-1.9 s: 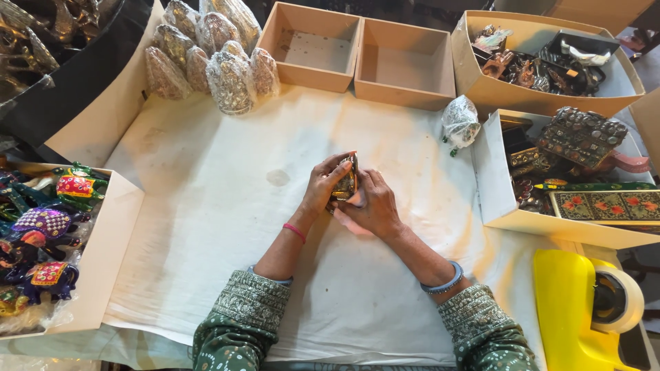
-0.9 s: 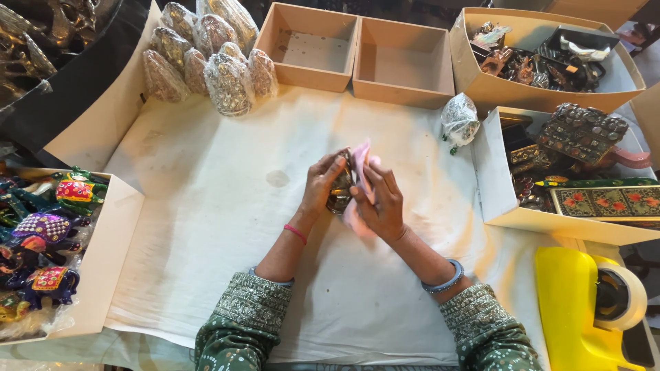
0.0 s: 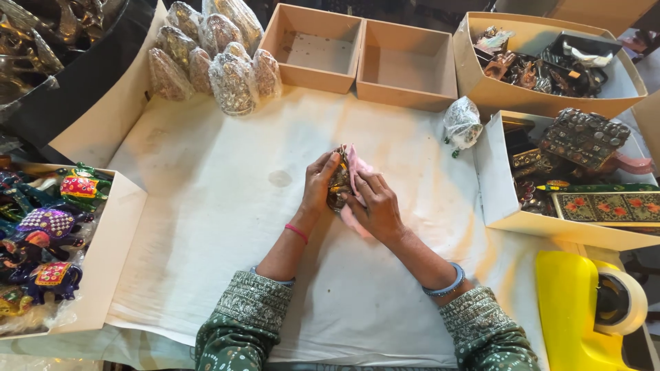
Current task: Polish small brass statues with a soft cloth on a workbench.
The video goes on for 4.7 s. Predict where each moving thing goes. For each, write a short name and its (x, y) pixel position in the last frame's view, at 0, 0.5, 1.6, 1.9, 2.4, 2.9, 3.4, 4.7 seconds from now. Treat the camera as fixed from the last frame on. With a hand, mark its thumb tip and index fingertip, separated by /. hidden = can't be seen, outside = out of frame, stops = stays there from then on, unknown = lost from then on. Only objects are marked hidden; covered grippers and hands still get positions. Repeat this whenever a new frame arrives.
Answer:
small brass statue: (339, 181) (338, 194) (347, 186) (346, 185) (346, 186) (356, 179) (358, 179) (366, 181)
pink polishing cloth: (358, 188) (352, 173) (358, 215) (358, 211) (359, 209) (366, 209) (374, 188) (373, 220)
left hand: (336, 155)/(346, 149) (343, 166)/(350, 159) (338, 158)/(346, 143) (336, 156)/(348, 148) (335, 156)/(356, 159) (351, 164)/(357, 161) (356, 165)/(358, 167) (359, 167)/(357, 168)
right hand: (345, 194)/(354, 176) (355, 195)/(345, 174) (338, 209)/(348, 172) (337, 208)/(354, 182) (342, 198)/(358, 190) (368, 176)/(372, 171) (366, 182)/(373, 169) (365, 230)/(373, 191)

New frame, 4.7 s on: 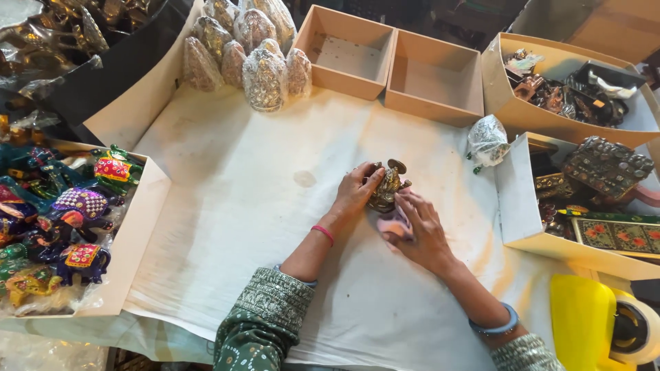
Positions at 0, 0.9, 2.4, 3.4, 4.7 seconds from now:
pink polishing cloth: (395, 224) (404, 185) (427, 186) (415, 186) (411, 188)
left hand: (382, 171)/(378, 171) (383, 171)/(380, 173) (401, 215)/(397, 173) (392, 209)/(391, 182) (393, 210)/(393, 182)
right hand: (386, 233)/(397, 196) (404, 205)/(397, 188) (415, 194)/(421, 175) (409, 213)/(401, 192) (410, 217)/(398, 193)

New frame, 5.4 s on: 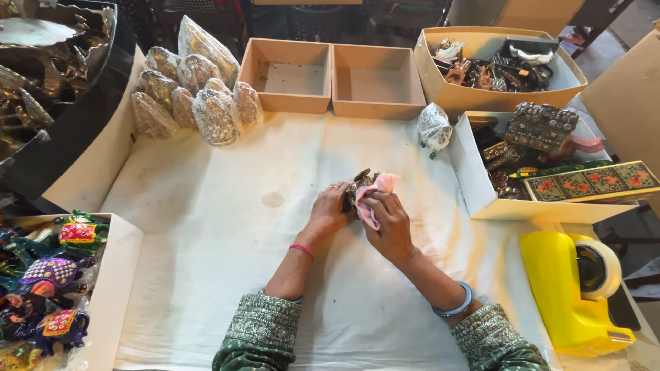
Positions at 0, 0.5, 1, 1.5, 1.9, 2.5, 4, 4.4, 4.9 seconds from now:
pink polishing cloth: (374, 194) (373, 211) (387, 192) (376, 196) (393, 193) (377, 195) (387, 193) (387, 194) (374, 201)
right hand: (365, 213)/(364, 199) (366, 217)/(369, 211) (380, 202)/(378, 186) (368, 217)/(364, 210) (384, 201)/(387, 189) (368, 214)/(366, 206) (384, 197)/(379, 188) (385, 198)/(382, 186) (364, 213)/(366, 210)

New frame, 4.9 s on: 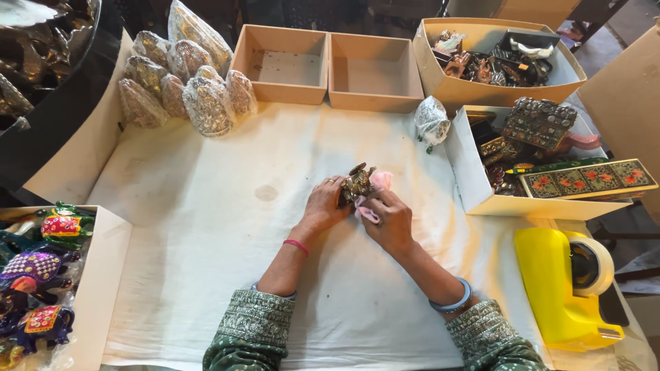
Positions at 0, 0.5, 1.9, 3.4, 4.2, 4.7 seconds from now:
pink polishing cloth: (372, 197) (380, 191) (367, 199) (384, 192) (400, 157) (391, 182)
right hand: (362, 209)/(364, 206) (370, 200)/(375, 188) (364, 205)/(364, 194) (373, 199)/(380, 191) (397, 159)/(403, 153) (382, 193)/(381, 184)

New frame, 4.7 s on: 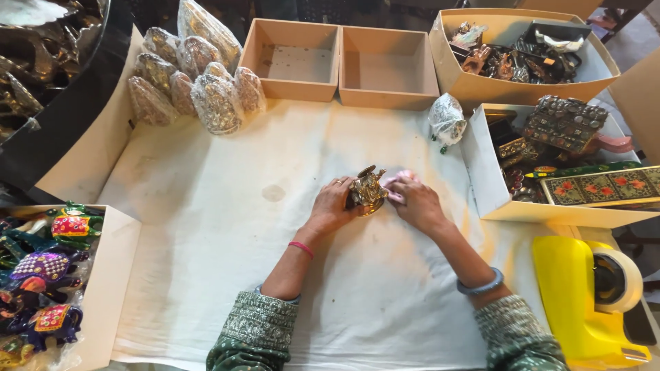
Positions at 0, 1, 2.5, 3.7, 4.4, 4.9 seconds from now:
pink polishing cloth: (399, 185) (382, 213) (403, 200) (379, 208) (388, 198) (380, 203)
right hand: (389, 197)/(388, 187) (381, 229)/(375, 215) (410, 198)/(401, 188) (377, 217)/(373, 205) (387, 200)/(388, 191) (374, 212)/(377, 203)

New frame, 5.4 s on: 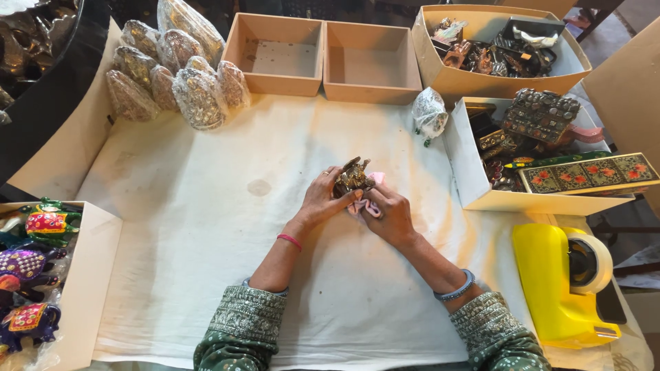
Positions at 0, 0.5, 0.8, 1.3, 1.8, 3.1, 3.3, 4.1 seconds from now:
small brass statue: (353, 178) (352, 182) (354, 175) (340, 168) stops
pink polishing cloth: (368, 200) (386, 184) (378, 187) (378, 181) (356, 188) (353, 194) (391, 169) (360, 190)
left hand: (362, 195)/(352, 168) (363, 196)/(350, 170) (367, 189)/(349, 176) (345, 168)/(341, 168) (351, 176)/(340, 174) (345, 171)/(338, 171) stops
right hand: (363, 207)/(363, 195) (383, 188)/(384, 178) (373, 198)/(375, 184) (379, 186)/(380, 177) (343, 215)/(338, 207) (355, 216)/(346, 213) (385, 178)/(386, 168) (360, 210)/(353, 205)

